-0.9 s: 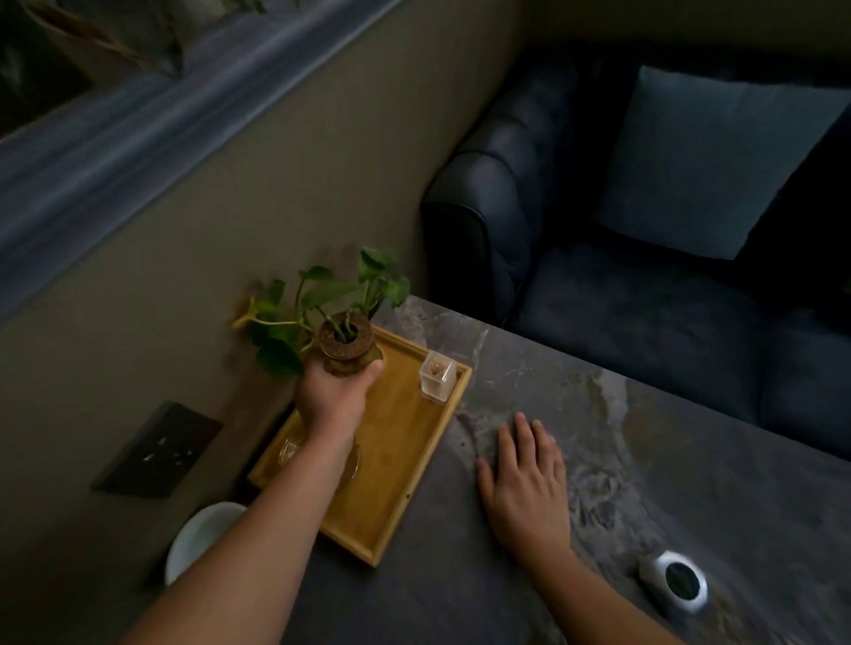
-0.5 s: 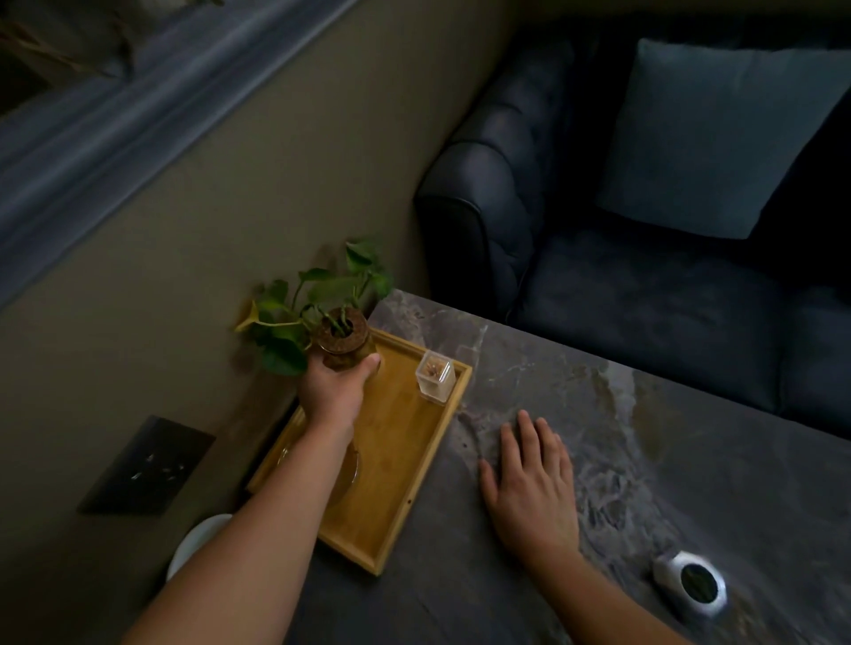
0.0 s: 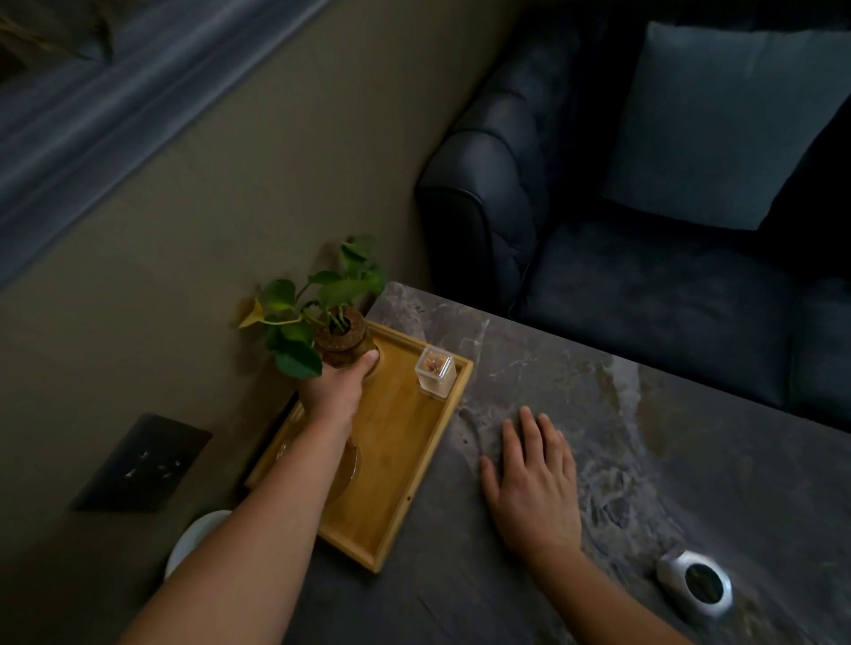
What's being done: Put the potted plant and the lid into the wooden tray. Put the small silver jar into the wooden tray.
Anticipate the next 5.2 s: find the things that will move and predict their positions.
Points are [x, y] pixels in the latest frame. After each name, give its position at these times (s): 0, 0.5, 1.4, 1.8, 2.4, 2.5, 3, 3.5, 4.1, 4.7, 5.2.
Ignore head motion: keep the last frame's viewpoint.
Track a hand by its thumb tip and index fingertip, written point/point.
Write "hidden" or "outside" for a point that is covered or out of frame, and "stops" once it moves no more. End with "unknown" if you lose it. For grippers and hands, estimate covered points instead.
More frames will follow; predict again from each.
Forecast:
small silver jar with black top: [697, 585] [697, 585] [697, 585] [697, 585] [697, 585] [697, 585] [687, 578] [545, 522] [393, 437] stops
left hand: [377, 350]/[327, 340] [375, 349]/[332, 339] [379, 345]/[329, 341] [416, 420]/[365, 391] [484, 616]/[468, 562] [484, 626]/[469, 563] stops
right hand: [486, 459]/[511, 426] [486, 460]/[511, 425] [485, 459]/[511, 424] [486, 456]/[508, 421] [631, 590]/[649, 534] [646, 608]/[675, 543] [671, 608]/[682, 547] [532, 548]/[536, 490] [390, 456]/[387, 408] [392, 462]/[394, 413] [393, 464]/[395, 412]

